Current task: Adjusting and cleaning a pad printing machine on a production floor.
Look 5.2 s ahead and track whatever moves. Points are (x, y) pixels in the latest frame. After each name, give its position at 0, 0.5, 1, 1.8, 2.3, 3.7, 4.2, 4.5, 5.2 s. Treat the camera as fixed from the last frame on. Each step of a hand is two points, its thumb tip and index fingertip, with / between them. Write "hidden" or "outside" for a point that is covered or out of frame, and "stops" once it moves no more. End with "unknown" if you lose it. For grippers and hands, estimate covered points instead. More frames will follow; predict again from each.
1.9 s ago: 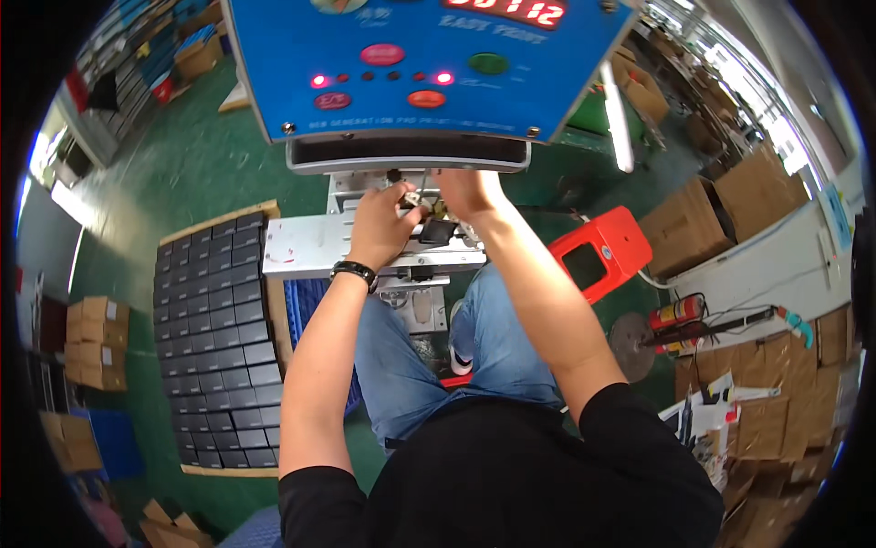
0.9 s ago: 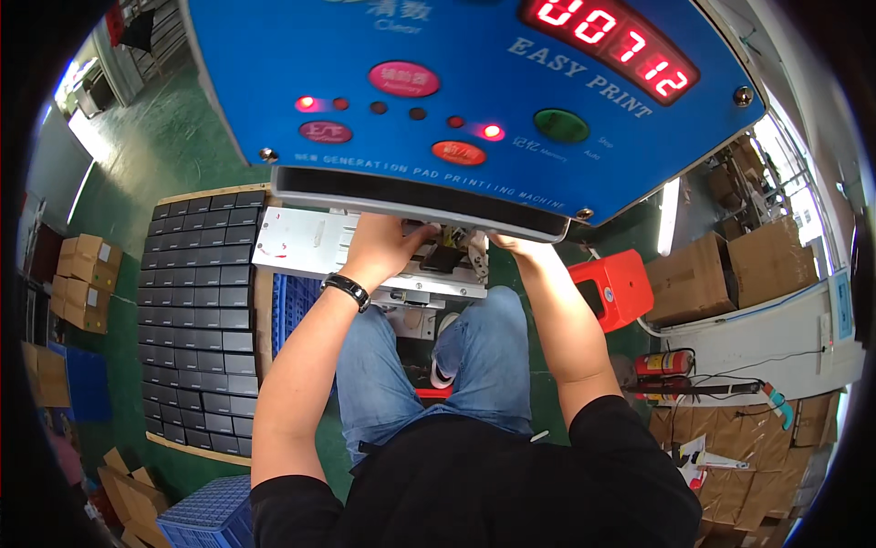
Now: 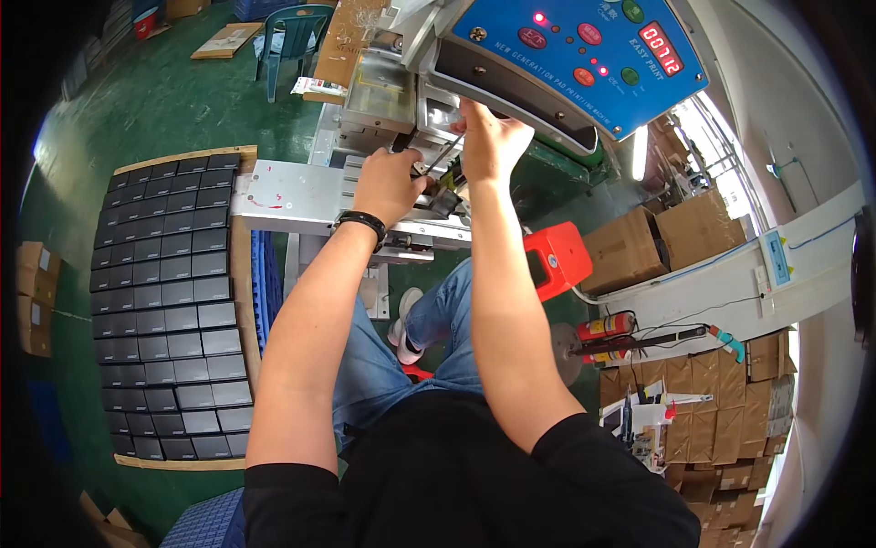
teal T-handle hex key: (449, 148) (449, 150) (529, 165) (522, 260) (510, 225) (483, 183) (494, 197) (492, 193) (523, 184)
left hand: (427, 180)/(417, 159) (419, 183)/(408, 162) (384, 195)/(383, 176) (432, 194)/(428, 163) (437, 193)/(432, 163) (467, 260)/(470, 222) stops
right hand: (466, 92)/(476, 92) (458, 110)/(455, 99) (539, 187)/(533, 184) (514, 255)/(511, 252) (502, 230)/(499, 221) (485, 194)/(492, 199) (542, 245)/(529, 237) (508, 284)/(504, 227) (523, 203)/(512, 189)

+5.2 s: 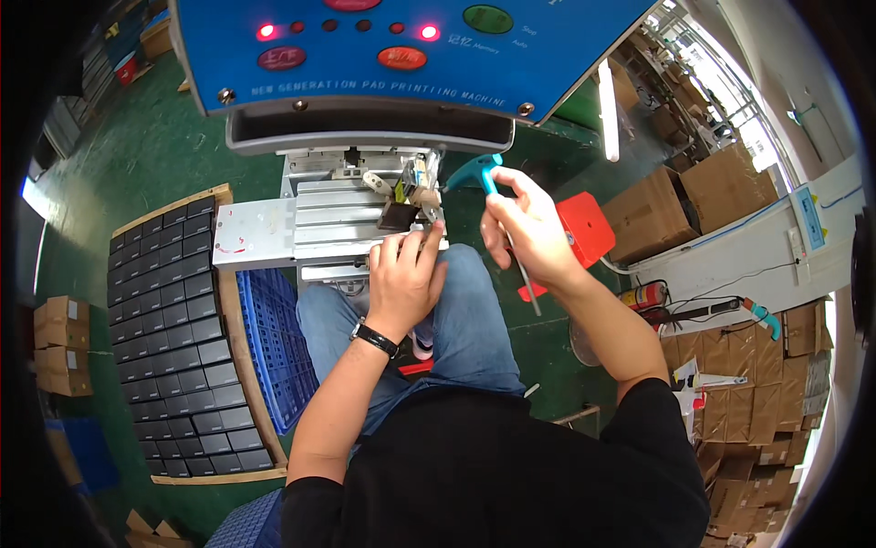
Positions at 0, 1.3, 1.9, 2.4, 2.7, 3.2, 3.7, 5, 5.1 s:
teal T-handle hex key: (487, 178) (436, 186) (457, 188) (455, 193) (447, 196) (445, 194) (494, 227) (528, 263) (527, 257)
small black plastic housing: (398, 215) (398, 215) (398, 215) (398, 215) (398, 215) (398, 215) (391, 216) (378, 177) (381, 174)
left hand: (443, 266)/(440, 224) (434, 237)/(423, 224) (437, 234)/(430, 220) (441, 233)/(433, 224) (441, 231)/(433, 232) (431, 248)/(429, 234) (403, 205)/(391, 170) (401, 200)/(395, 167) (402, 199)/(397, 165)
right hand: (488, 201)/(477, 184) (455, 193)/(445, 178) (505, 210)/(492, 213) (506, 238)/(500, 243) (479, 261)/(471, 252) (458, 208)/(443, 214) (504, 257)/(485, 241) (509, 276)/(510, 282) (503, 266)/(507, 274)

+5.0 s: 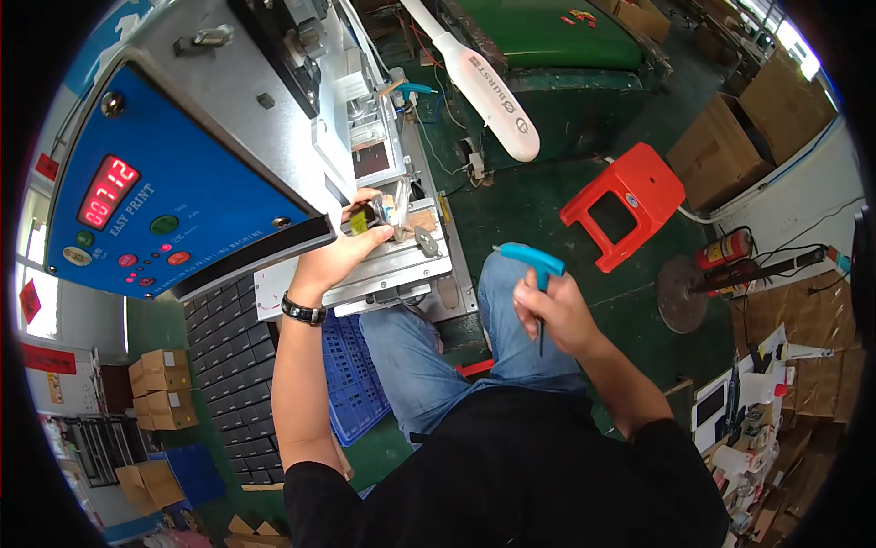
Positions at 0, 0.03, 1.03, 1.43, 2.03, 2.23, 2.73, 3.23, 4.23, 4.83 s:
teal T-handle hex key: (541, 269) (539, 261) (492, 255) (410, 173) (424, 155) (429, 160) (555, 222) (599, 285) (536, 269) (534, 275)
small black plastic housing: (363, 218) (364, 215) (442, 314) (372, 265) (393, 251) (391, 249) (395, 242) (393, 236) (389, 246) (382, 249)
left hand: (392, 232)/(381, 199) (392, 232)/(381, 198) (445, 337)/(433, 292) (388, 256)/(374, 220) (393, 233)/(383, 202) (391, 233)/(382, 201) (381, 239)/(377, 214) (394, 233)/(385, 210) (392, 259)/(374, 220) (381, 259)/(364, 224)
right hand: (518, 288)/(525, 293) (509, 279)/(520, 284) (457, 308)/(477, 272) (375, 222)/(406, 195) (394, 192)/(419, 176) (400, 186)/(426, 177) (572, 217)/(564, 239) (627, 256)/(600, 279) (530, 276)/(522, 256) (530, 281)/(521, 265)

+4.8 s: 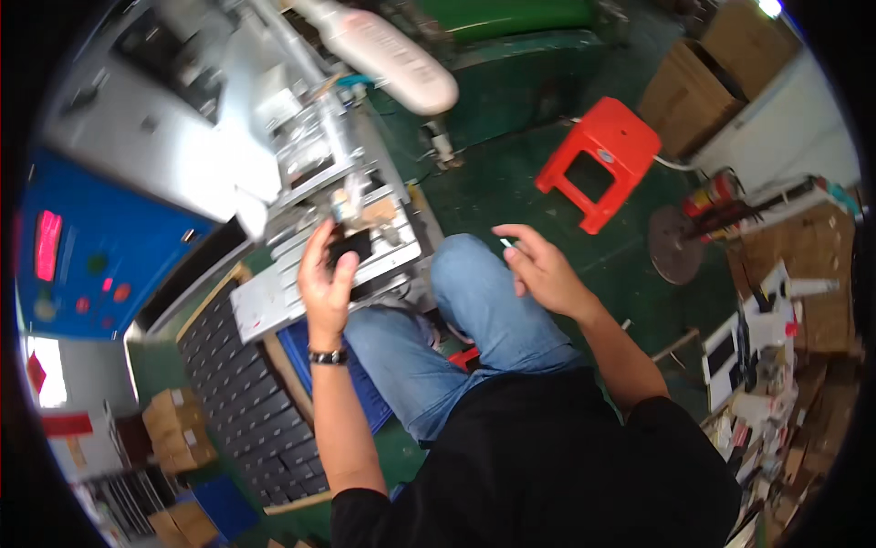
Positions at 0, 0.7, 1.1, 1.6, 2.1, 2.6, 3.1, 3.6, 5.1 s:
teal T-handle hex key: (509, 247) (667, 338) (728, 382) (511, 77) (365, 51) (356, 79) stops
small black plastic housing: (349, 247) (332, 239) (333, 239) (349, 250) (353, 255) (356, 252) (332, 237) (336, 236) (356, 250)
crumpled white cloth: hidden (731, 434) (731, 434) (731, 434) (731, 434) (731, 434) (731, 434) (748, 409) (421, 202)
left hand: (349, 257)/(327, 226) (326, 239)/(313, 215) (339, 241)/(315, 211) (367, 258)/(329, 224) (375, 261)/(332, 227) (378, 259)/(344, 229) (340, 234)/(310, 207) (340, 233)/(317, 206) (378, 259)/(355, 230)
right hand: (507, 254)/(495, 239) (732, 340)/(720, 335) (719, 369)/(726, 353) (518, 49)/(517, 28) (360, 39)/(374, 32) (419, 93)/(424, 86) (683, 376)/(683, 374) (719, 427)/(727, 429) (449, 201)/(452, 183)

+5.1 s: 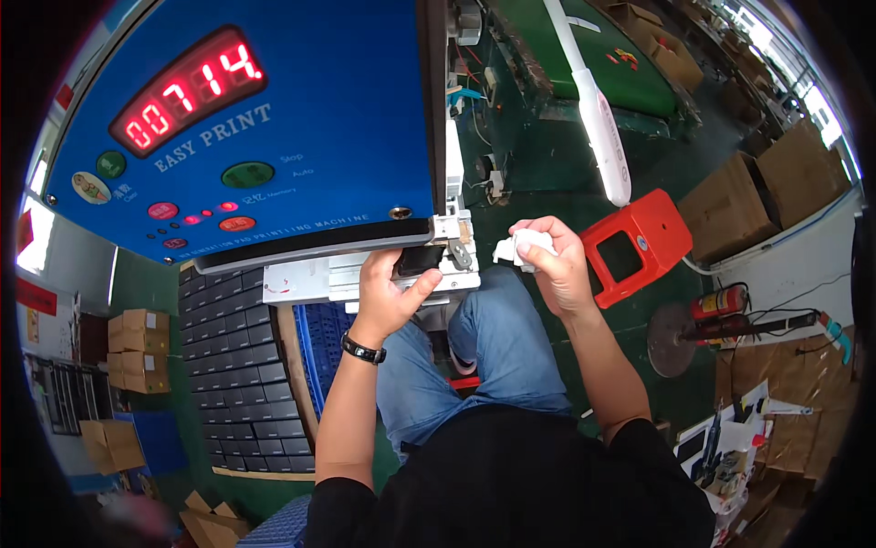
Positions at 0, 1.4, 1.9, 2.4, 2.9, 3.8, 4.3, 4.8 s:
crumpled white cloth: (524, 247) hidden (523, 247) (535, 283) (470, 192) (460, 165) (463, 167) hidden
left hand: (441, 276)/(424, 239) (447, 271)/(422, 230) (442, 272)/(418, 230) (437, 271)/(419, 241) (437, 271)/(409, 227) (439, 273)/(409, 228) (438, 270)/(419, 237) (440, 270)/(418, 235)
right hand: (523, 247)/(530, 231) (457, 231)/(449, 221) (519, 256)/(513, 240) (527, 251)/(524, 255) (441, 161)/(450, 176) (450, 175)/(452, 162) stops

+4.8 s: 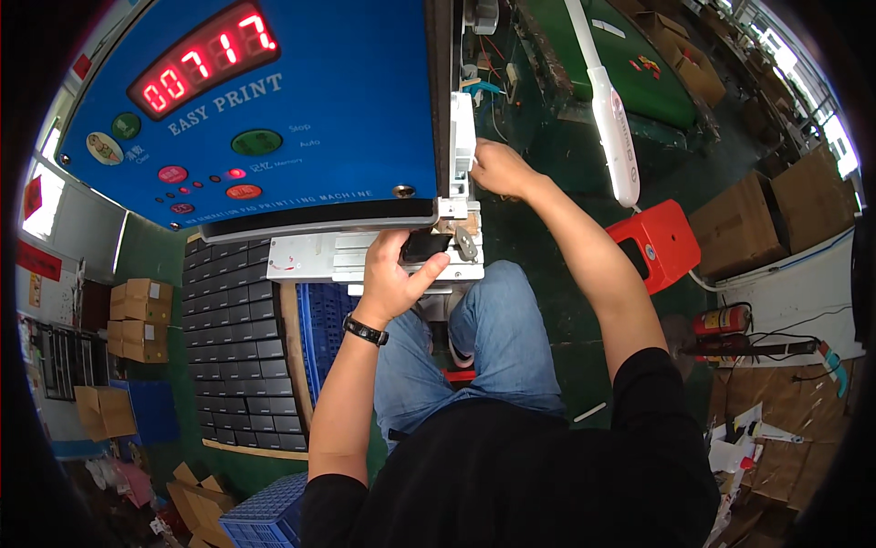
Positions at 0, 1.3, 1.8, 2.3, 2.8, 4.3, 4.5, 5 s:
crumpled white cloth: hidden (474, 157) (514, 174) (516, 203) hidden (473, 160) stops
right hand: (461, 162)/(465, 157) (463, 167)/(466, 156) (508, 179)/(510, 155) (506, 213)/(509, 190) (457, 221)/(453, 210) (466, 163)/(466, 156) stops

